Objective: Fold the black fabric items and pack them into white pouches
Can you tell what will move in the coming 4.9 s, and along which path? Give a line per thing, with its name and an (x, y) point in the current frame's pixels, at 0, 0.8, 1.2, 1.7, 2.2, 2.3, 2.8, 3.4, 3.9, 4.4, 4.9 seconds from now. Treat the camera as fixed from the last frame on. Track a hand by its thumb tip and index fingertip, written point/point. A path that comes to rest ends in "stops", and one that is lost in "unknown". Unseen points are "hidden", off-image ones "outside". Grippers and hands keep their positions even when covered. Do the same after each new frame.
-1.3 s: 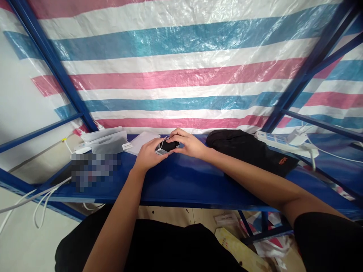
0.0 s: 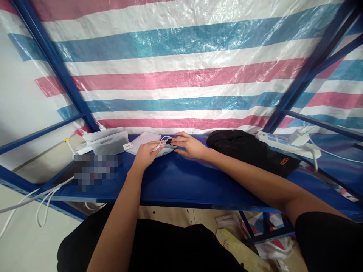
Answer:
white pouch with round logo: (165, 149) (164, 146) (162, 145) (167, 148) (167, 149) (168, 150) (169, 150) (168, 149) (172, 146) (172, 152) (175, 147)
left hand: (164, 147)/(166, 144) (161, 138)/(162, 138) (159, 136)/(158, 136) (166, 141)/(165, 140) (167, 144)/(164, 145) (168, 145)/(165, 145) (168, 146)/(167, 144) (167, 143)/(164, 143) (166, 144)/(167, 144) (172, 150)/(174, 151) (166, 142)/(166, 149)
right hand: (175, 151)/(168, 147) (174, 151)/(169, 143) (177, 139)/(175, 136) (176, 138)/(176, 138) (175, 144)/(175, 142) (176, 145)/(176, 142) (175, 144)/(176, 141) (177, 142)/(177, 139) (179, 141)/(176, 133) (170, 150)/(169, 150) (182, 138)/(181, 138)

